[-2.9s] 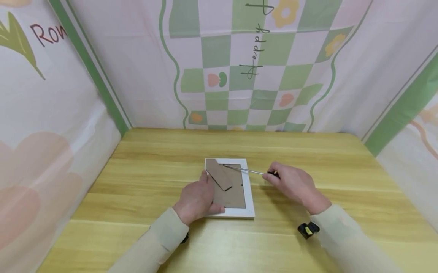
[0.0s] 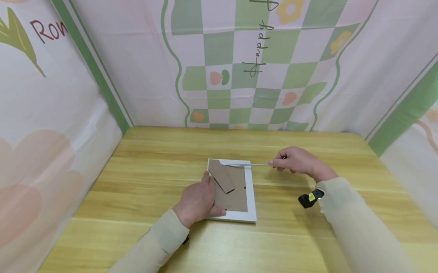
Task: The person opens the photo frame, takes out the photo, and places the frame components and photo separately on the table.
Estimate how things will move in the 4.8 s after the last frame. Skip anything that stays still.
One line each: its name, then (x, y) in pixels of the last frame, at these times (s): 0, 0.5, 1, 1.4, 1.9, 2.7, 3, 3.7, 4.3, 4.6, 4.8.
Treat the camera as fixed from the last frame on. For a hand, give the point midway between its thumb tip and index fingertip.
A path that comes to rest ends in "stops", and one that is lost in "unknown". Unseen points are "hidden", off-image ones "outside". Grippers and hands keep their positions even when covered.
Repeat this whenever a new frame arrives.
right hand: (282, 165) (283, 169) (282, 168) (282, 166) (284, 165) (287, 171) (285, 171) (284, 172) stops

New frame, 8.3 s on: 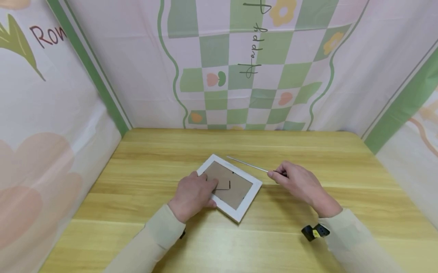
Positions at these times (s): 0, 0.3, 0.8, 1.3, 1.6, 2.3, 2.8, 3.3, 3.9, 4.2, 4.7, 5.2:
left hand: (223, 198) (223, 198) (225, 200) (226, 199) (226, 198) (227, 199) (227, 199) (228, 199) (228, 197) (228, 197) (226, 195) (228, 188)

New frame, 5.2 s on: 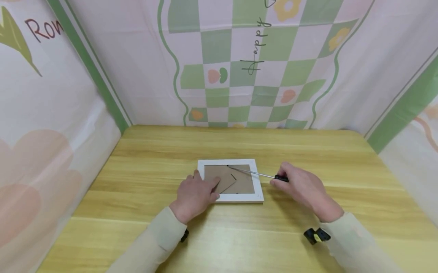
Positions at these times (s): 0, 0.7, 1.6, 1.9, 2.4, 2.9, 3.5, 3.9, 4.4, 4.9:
right hand: (284, 182) (284, 182) (284, 179) (285, 179) (285, 180) (285, 176) (287, 178) (286, 178) (285, 176) (286, 171)

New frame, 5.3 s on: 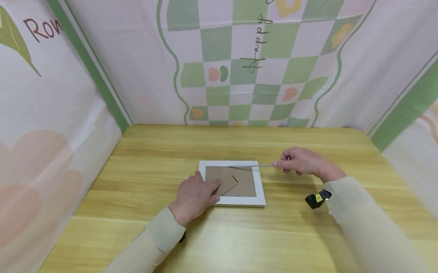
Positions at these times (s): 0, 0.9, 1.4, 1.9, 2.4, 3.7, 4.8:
screwdriver with black and yellow handle: (272, 165) (272, 172) (273, 173) (273, 170) (273, 167) (305, 161) hidden
right hand: (288, 167) (287, 175) (290, 175) (290, 171) (291, 168) (318, 168) unknown

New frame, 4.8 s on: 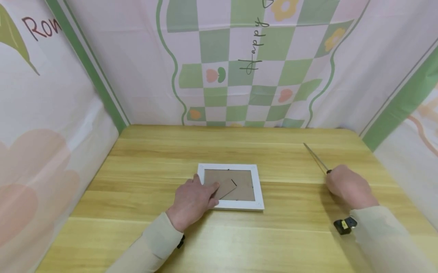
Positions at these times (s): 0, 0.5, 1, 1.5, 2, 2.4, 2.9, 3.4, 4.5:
white photo frame with brown backing: (229, 186) (229, 186) (229, 186) (229, 186) (230, 185) (231, 184) (232, 183) (233, 181) (237, 179)

